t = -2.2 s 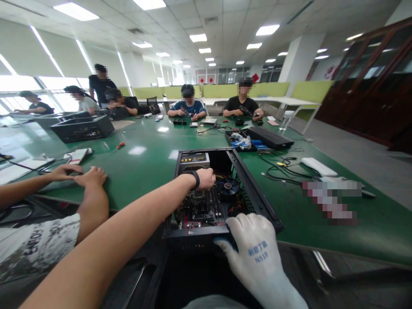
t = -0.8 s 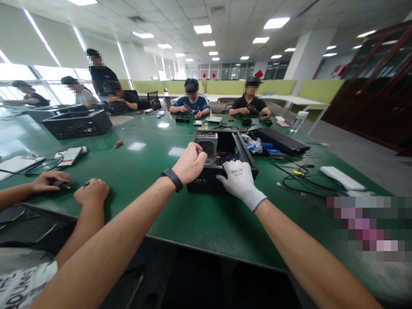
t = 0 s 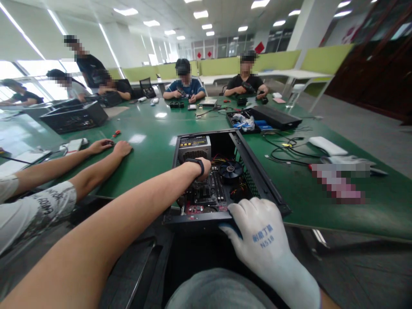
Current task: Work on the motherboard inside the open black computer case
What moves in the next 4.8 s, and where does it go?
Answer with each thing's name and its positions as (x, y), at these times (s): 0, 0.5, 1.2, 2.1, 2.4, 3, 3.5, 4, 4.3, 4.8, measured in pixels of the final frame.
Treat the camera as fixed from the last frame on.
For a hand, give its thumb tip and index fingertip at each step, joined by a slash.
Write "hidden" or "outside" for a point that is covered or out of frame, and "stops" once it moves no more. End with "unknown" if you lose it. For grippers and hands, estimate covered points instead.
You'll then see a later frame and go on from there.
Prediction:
open black computer case: (220, 180) (221, 179) (221, 180) (221, 180) (221, 179) (221, 180) (214, 163) (206, 129) (207, 130) (215, 155)
left hand: (201, 181)/(204, 175) (201, 188)/(203, 176) (204, 188)/(204, 175) (198, 185)/(201, 176) (202, 186)/(202, 175) (211, 182)/(209, 175) (212, 140)/(207, 144) (191, 126)/(191, 130) (189, 129)/(188, 134) (209, 154)/(204, 150)
right hand: (225, 223)/(231, 214) (225, 224)/(231, 213) (225, 224)/(231, 213) (224, 224)/(231, 214) (225, 224)/(232, 214) (227, 222)/(233, 214) (218, 184)/(226, 177) (209, 135)/(213, 128) (209, 138)/(213, 131) (216, 174)/(223, 167)

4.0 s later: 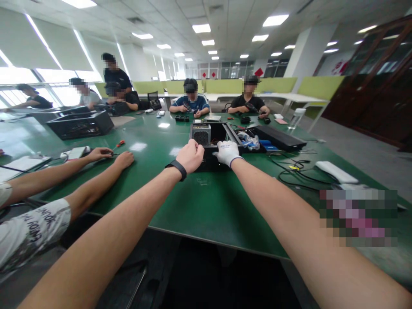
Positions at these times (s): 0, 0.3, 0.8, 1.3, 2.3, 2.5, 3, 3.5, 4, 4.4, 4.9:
open black computer case: (212, 147) (214, 148) (224, 177) (231, 205) (233, 207) stops
left hand: (200, 145)/(199, 149) (199, 148)/(197, 152) (217, 175)/(211, 169) (210, 202)/(213, 192) (209, 207)/(210, 191) (208, 207)/(209, 193) (207, 205)/(209, 192) (210, 207)/(211, 192) (208, 208)/(210, 193) (211, 208)/(211, 193) (215, 209)/(213, 193)
right hand: (215, 153)/(219, 146) (216, 156)/(220, 149) (225, 198)/(232, 190) (239, 253)/(246, 243) (240, 261)/(246, 250) stops

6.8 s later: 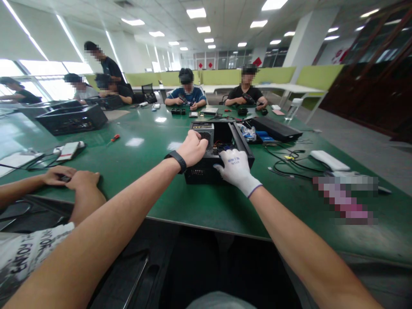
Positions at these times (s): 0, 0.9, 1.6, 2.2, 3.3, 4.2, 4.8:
open black computer case: (216, 153) (228, 194) (228, 194) (228, 193) (229, 194) (228, 194) (220, 174)
left hand: (204, 140)/(201, 138) (204, 198)/(205, 182) (205, 198)/(206, 184) (205, 197)/(207, 184) (202, 196)/(205, 184) (221, 177)/(213, 175) (210, 140)/(208, 149)
right hand: (216, 165)/(223, 159) (235, 241)/(241, 230) (235, 241)/(241, 230) (234, 242)/(241, 230) (236, 242)/(242, 230) (236, 242)/(241, 230) (223, 193)/(231, 185)

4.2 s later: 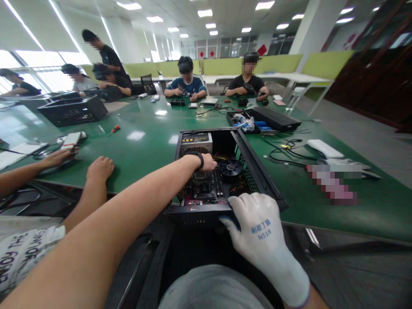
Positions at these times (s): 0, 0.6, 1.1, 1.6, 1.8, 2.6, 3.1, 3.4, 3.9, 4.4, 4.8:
open black computer case: (221, 176) (215, 159) (205, 128) (212, 138) (215, 150) (221, 176) stops
left hand: (216, 164)/(209, 162) (205, 126)/(203, 135) (193, 131)/(189, 144) (193, 133)/(193, 135) (204, 145)/(203, 141) (201, 178)/(204, 169) (204, 181)/(204, 170) (201, 181)/(203, 172) (202, 180)/(203, 171) (204, 180)/(204, 169) (206, 181)/(204, 170)
right hand: (226, 216)/(231, 206) (217, 176)/(224, 169) (208, 134)/(212, 127) (210, 149)/(217, 143) (215, 165)/(221, 159) (225, 214)/(230, 205) stops

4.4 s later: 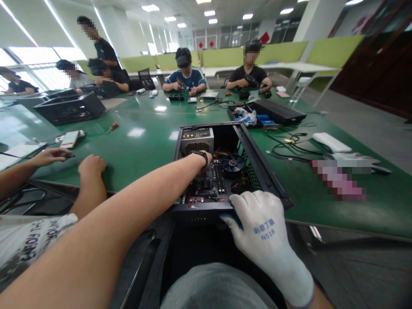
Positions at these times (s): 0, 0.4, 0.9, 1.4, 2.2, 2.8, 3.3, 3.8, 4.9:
open black computer case: (223, 173) (223, 171) (223, 171) (222, 168) (212, 130) (210, 123) (210, 123) (211, 127) (223, 171)
left hand: (205, 178)/(205, 166) (207, 179)/(205, 167) (206, 179)/(205, 172) (220, 155)/(213, 153) (202, 119)/(200, 124) (204, 118)/(199, 124) (204, 121)/(199, 125) (204, 126)/(199, 131) (210, 171)/(210, 168)
right hand: (227, 214)/(233, 203) (228, 215)/(233, 204) (228, 214)/(233, 205) (226, 207)/(231, 200) (212, 138)/(218, 133) (211, 136)/(217, 131) (212, 136)/(218, 131) (212, 143)/(219, 139) (224, 206)/(233, 199)

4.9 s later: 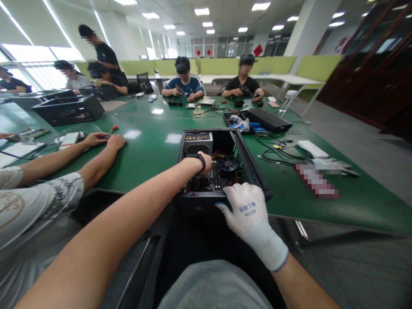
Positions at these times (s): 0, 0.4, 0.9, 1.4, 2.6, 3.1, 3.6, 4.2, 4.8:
open black computer case: (218, 172) (219, 172) (219, 170) (219, 170) (219, 170) (220, 171) (220, 171) (212, 150) (208, 135)
left hand: (207, 172)/(207, 169) (202, 174)/(204, 171) stops
right hand: (219, 202)/(227, 196) (220, 203)/(227, 197) (220, 203)/(227, 198) (219, 204)/(226, 198) (219, 204)/(226, 198) (220, 204)/(226, 196) (219, 203)/(226, 197) (213, 162)/(219, 156) (210, 143)/(214, 136)

